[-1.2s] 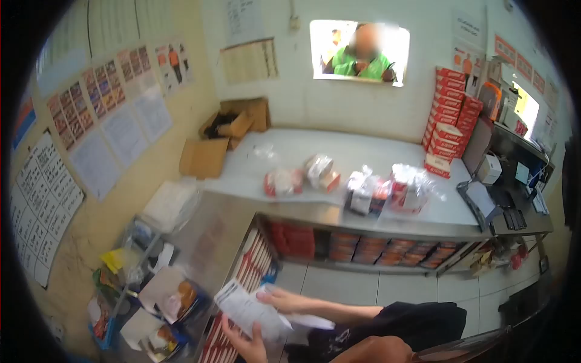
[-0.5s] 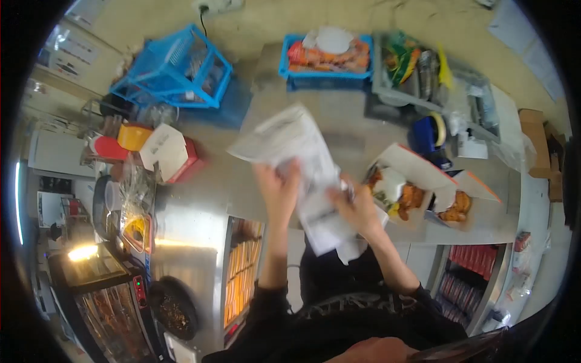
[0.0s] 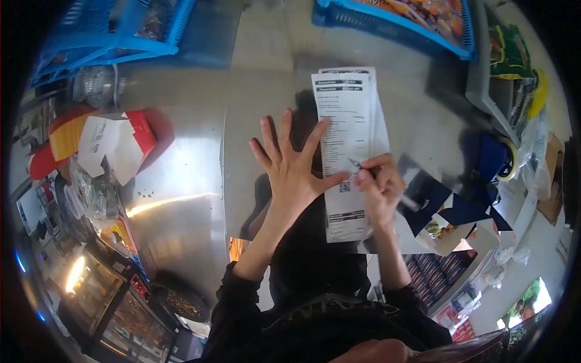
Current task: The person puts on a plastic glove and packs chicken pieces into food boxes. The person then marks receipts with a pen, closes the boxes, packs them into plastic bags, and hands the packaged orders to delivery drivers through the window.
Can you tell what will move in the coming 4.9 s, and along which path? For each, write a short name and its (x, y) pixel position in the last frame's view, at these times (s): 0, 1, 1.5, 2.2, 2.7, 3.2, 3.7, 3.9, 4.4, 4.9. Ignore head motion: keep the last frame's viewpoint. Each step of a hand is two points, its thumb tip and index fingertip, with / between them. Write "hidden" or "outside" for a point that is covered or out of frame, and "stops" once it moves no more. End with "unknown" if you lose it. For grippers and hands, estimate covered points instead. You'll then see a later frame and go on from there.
bunch of white paper receipts: (349, 152) (353, 153) (351, 167) stops
black and clear pen: (378, 181) (383, 167) hidden hidden (370, 171) stops
small orange Mang Katsu food box: (477, 227) (477, 227) (477, 227) (472, 225) (484, 230) (488, 236) (478, 232) (480, 231) stops
large orange Mang Katsu meal box: (431, 216) (431, 216) (431, 216) (431, 216) (431, 216) (431, 216) (431, 216) (431, 216) (449, 224) (439, 234)
left hand: (340, 174)/(327, 130) (342, 176)/(330, 110) (473, 260)/(514, 250) (494, 249)/(501, 227) (479, 262)/(476, 241) (477, 254)/(483, 243) (467, 246)/(492, 232) (471, 245)/(493, 232) (478, 238)/(490, 216) (458, 255)/(470, 227)
right hand: (359, 175)/(377, 189) (359, 180)/(367, 169) (485, 261)/(491, 256) (496, 232)/(493, 228) (503, 236)/(515, 226) (485, 256)/(489, 244) (486, 259)/(496, 239) (487, 260)/(496, 240) (461, 239)/(464, 226) (464, 229)/(461, 221)

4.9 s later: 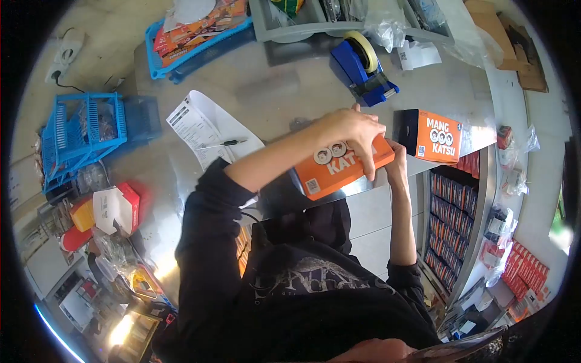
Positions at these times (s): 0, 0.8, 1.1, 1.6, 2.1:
large orange Mang Katsu meal box: (343, 163) (323, 157) (340, 158) (398, 141) (492, 90)
left hand: (364, 170)/(373, 137) (312, 180)/(306, 168) (321, 182)/(334, 150) (347, 177)/(349, 150) (486, 45)/(488, 37)
right hand: (380, 144)/(375, 140) (309, 186)/(317, 174) (383, 183)/(357, 142) (407, 145)/(394, 130) (448, 14)/(448, 14)

